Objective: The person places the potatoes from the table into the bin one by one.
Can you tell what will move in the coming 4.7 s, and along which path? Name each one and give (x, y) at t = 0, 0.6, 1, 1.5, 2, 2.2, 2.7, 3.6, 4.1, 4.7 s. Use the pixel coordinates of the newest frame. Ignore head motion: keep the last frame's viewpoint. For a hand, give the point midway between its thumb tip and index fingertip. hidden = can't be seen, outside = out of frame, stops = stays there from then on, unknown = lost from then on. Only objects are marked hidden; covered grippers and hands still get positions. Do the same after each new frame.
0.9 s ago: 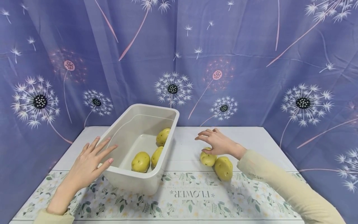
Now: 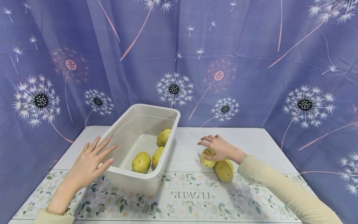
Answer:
right hand: (202, 151) (203, 154) (203, 155) (203, 156) (202, 157) (202, 157) (202, 160) (204, 161) stops

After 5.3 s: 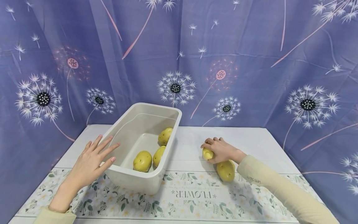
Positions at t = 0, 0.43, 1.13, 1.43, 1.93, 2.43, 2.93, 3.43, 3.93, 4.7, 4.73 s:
yellow potato: (209, 154) (208, 152) (206, 147) (205, 144) (204, 141) (202, 136) (200, 133) (196, 130) (191, 125) (182, 121) (181, 121)
right hand: (206, 155) (206, 154) (203, 149) (203, 148) (201, 143) (199, 139) (196, 136) (193, 133) (188, 128) (178, 124) (178, 124)

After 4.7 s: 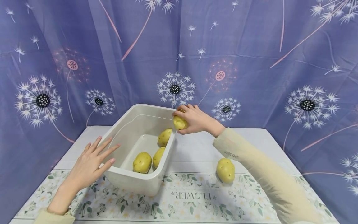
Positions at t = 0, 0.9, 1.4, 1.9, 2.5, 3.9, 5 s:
yellow potato: (181, 122) (171, 121) (165, 119) (160, 117) (153, 112) (147, 105) (154, 146)
right hand: (177, 125) (168, 124) (162, 122) (156, 118) (150, 114) (144, 107) (152, 104)

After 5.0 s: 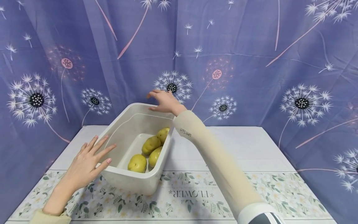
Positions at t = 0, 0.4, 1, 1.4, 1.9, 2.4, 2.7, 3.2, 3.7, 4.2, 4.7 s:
right hand: (149, 103) (155, 105) (160, 109) (164, 116) (176, 123) (185, 132) (189, 137) (195, 146) (204, 158) (211, 164) (216, 167)

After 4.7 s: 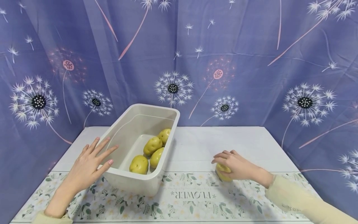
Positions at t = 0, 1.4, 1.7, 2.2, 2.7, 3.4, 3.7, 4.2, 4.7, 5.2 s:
yellow potato: (224, 171) (223, 170) (223, 170) (223, 170) (223, 169) (221, 165) (219, 163) (215, 154) (210, 149) (206, 143)
right hand: (218, 167) (222, 172) (221, 172) (221, 172) (222, 172) (220, 169) (218, 166) (213, 158) (209, 152) (205, 148)

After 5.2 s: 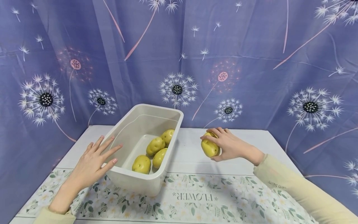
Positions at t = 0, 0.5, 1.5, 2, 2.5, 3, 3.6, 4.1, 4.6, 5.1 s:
yellow potato: (210, 145) (207, 140) (193, 127) (185, 124) (179, 120) (170, 118) (162, 117) (153, 114) (149, 115) (146, 116)
right hand: (208, 150) (205, 145) (191, 133) (182, 128) (176, 124) (167, 122) (159, 119) (151, 116) (147, 116) (145, 116)

